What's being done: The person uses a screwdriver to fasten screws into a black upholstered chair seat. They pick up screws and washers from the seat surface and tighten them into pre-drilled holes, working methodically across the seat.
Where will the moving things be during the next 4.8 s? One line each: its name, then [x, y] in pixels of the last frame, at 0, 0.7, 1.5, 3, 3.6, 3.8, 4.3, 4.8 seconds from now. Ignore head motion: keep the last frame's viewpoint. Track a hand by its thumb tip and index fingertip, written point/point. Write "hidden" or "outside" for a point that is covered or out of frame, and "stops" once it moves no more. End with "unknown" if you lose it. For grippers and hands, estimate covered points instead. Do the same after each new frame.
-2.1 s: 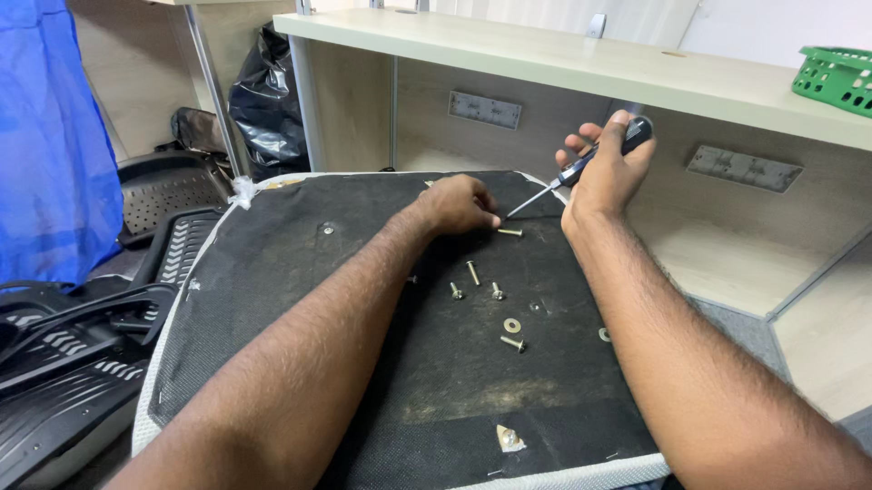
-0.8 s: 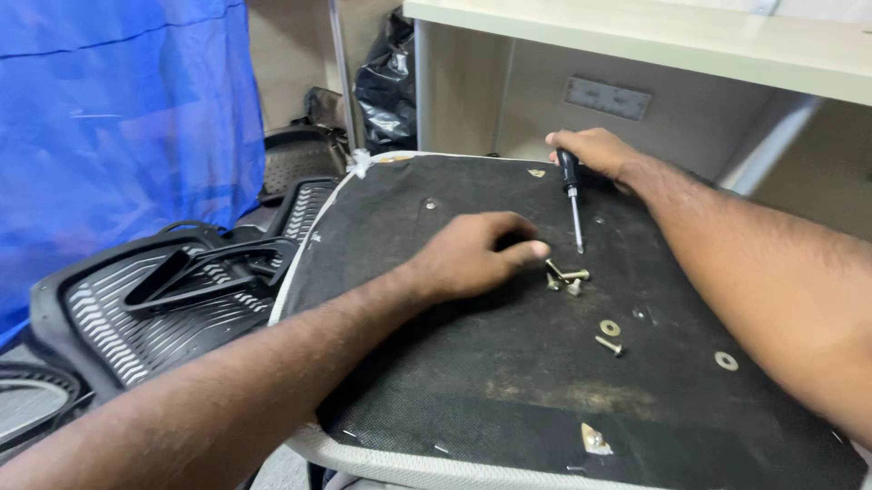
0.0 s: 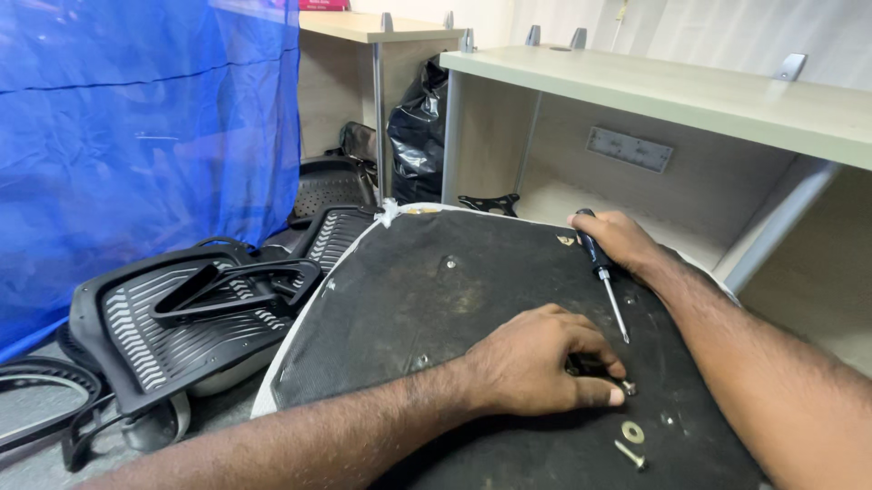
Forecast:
black-handled screwdriver: [601, 269] [504, 168] [470, 188] [462, 188] [460, 180] [461, 180] [457, 181] [449, 186]
silver screw: [545, 368] [519, 373] stops
left hand: [619, 399]/[611, 373] [466, 197]/[470, 199] [467, 214]/[468, 196] [455, 202]/[465, 188] [464, 208]/[457, 202] [464, 210]/[459, 198] [447, 197]/[465, 195] [452, 209]/[446, 195]
right hand: [573, 218]/[580, 245] [509, 83]/[512, 108] [459, 136]/[477, 111] [472, 146]/[474, 109] [440, 188]/[461, 175] [441, 192]/[461, 187] [455, 182]/[441, 186] [449, 133]/[467, 98]

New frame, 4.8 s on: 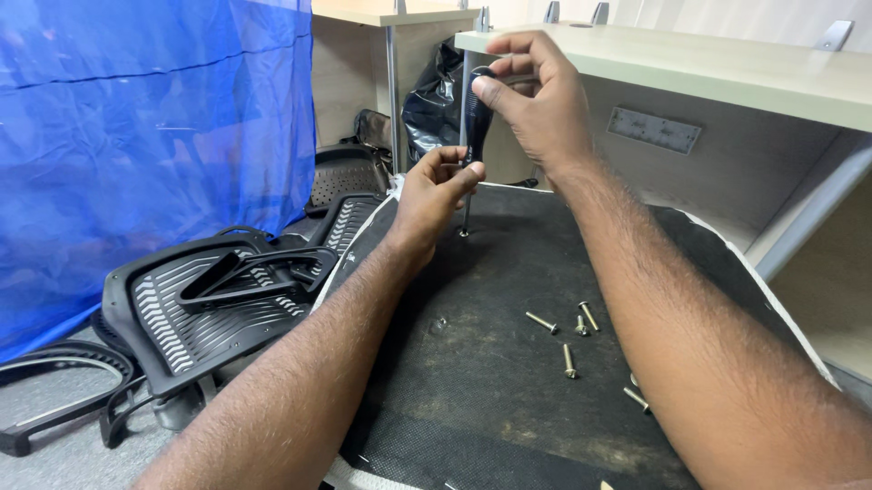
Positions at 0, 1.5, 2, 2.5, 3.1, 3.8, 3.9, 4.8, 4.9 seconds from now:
left hand: [479, 167]/[471, 155] [478, 168]/[471, 161] [489, 171]/[472, 162] [464, 157]/[477, 147] [474, 165]/[467, 159] stops
right hand: [477, 88]/[494, 53] [467, 91]/[493, 50] [460, 100]/[484, 74] [479, 92]/[469, 65] [473, 81]/[503, 28] [461, 97]/[464, 66] [471, 97]/[467, 64] [468, 84]/[476, 54] [465, 84]/[481, 56]

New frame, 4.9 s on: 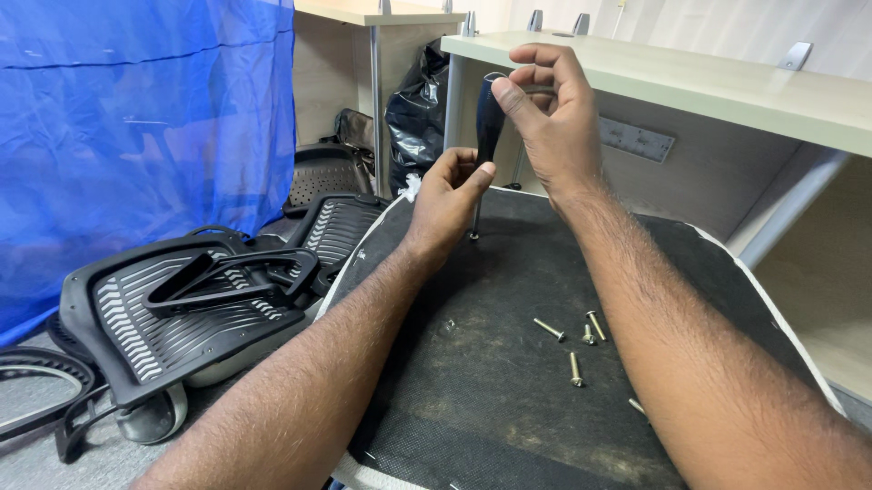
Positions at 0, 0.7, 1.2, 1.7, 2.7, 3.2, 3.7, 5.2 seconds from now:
left hand: [491, 167]/[488, 163] [480, 154]/[469, 138] [477, 162]/[478, 135] [486, 171]/[470, 147] [481, 157]/[481, 129] [492, 163]/[481, 141] [504, 170]/[483, 155] [495, 168]/[466, 136]
right hand: [496, 86]/[512, 58] [506, 87]/[508, 71] [513, 84]/[504, 67] [497, 88]/[516, 74] [510, 96]/[514, 64] [498, 99]/[525, 56] [479, 110]/[493, 66] [478, 117]/[497, 71]

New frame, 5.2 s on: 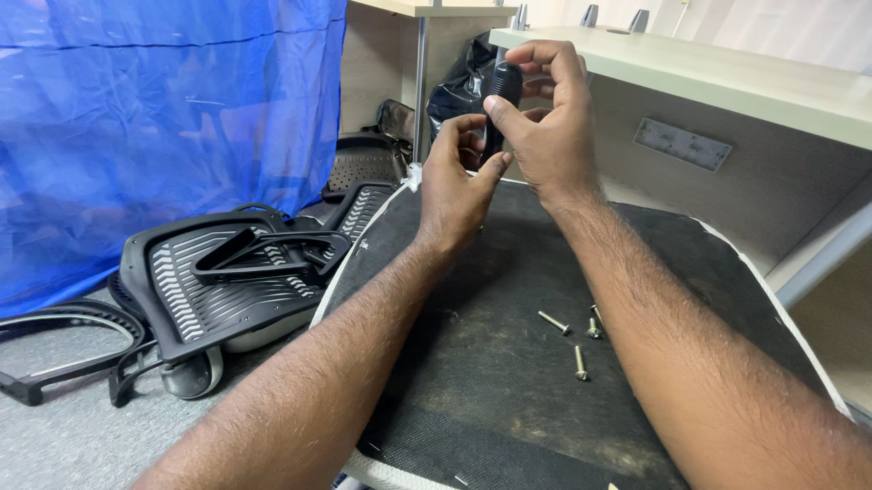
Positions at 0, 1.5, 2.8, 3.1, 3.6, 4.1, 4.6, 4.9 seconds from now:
black-handled screwdriver: [493, 136] [508, 128] [503, 133] [503, 130] [509, 123] [506, 126] [500, 129] [495, 130]
left hand: [509, 158]/[484, 125] [505, 141]/[499, 109] [495, 140]/[485, 88] [503, 144]/[486, 96] [514, 149]/[493, 105] [502, 142]/[493, 108] [495, 142]/[492, 110] [498, 143]/[488, 117]
right hand: [493, 105]/[514, 60] [530, 89]/[551, 38] [520, 107]/[523, 53] [527, 91]/[547, 46] [492, 101]/[530, 55] [514, 95]/[519, 55] [525, 91]/[516, 64] [529, 79]/[536, 53]

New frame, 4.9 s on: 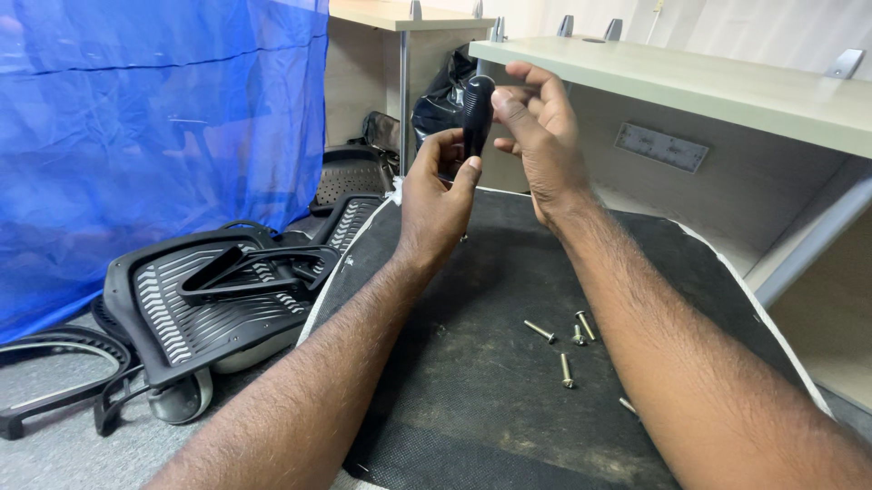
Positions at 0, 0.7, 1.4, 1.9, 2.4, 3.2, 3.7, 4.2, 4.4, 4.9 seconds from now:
left hand: [477, 159]/[466, 134] [489, 165]/[474, 154] [474, 156]/[469, 136] [478, 158]/[483, 139] [488, 165]/[480, 151] [497, 170]/[474, 159] [467, 150]/[476, 136] [470, 155]/[477, 141] [475, 158]/[471, 150] [492, 168]/[471, 164]
right hand: [502, 98]/[510, 72] [458, 121]/[488, 81] [488, 108]/[494, 88] [503, 105]/[488, 86] [512, 92]/[510, 80] [476, 109]/[506, 88] [495, 100]/[496, 88] [501, 105]/[490, 94] [503, 98]/[496, 95] [470, 112]/[498, 92]

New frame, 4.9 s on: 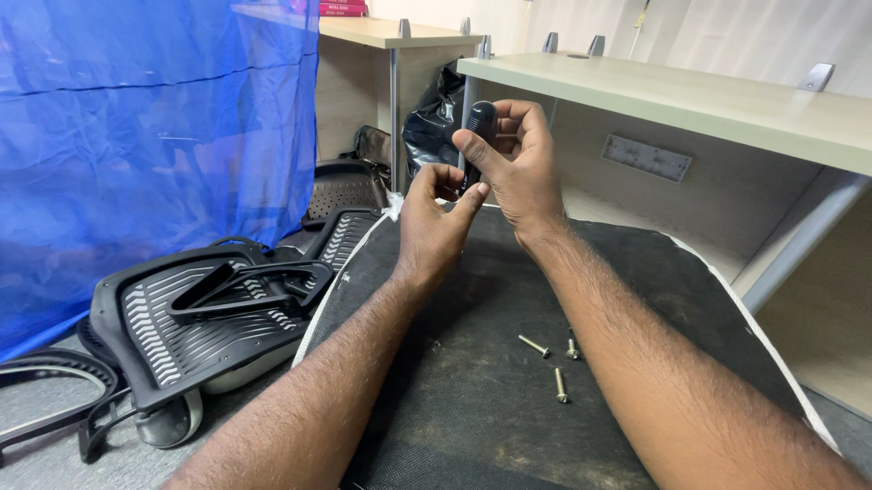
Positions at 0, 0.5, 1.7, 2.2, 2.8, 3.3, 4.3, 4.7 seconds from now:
left hand: [483, 188]/[462, 183] [466, 171]/[458, 172] [480, 187]/[459, 181] [478, 184]/[460, 176] [458, 195]/[462, 162] [469, 191]/[460, 167] [475, 187]/[458, 162] [470, 187]/[472, 168]
right hand: [462, 135]/[488, 115] [476, 128]/[476, 124] [469, 133]/[501, 121] [461, 142]/[495, 125] [486, 141]/[490, 114] [494, 140]/[488, 126] [478, 146]/[501, 135] [492, 147]/[499, 122]

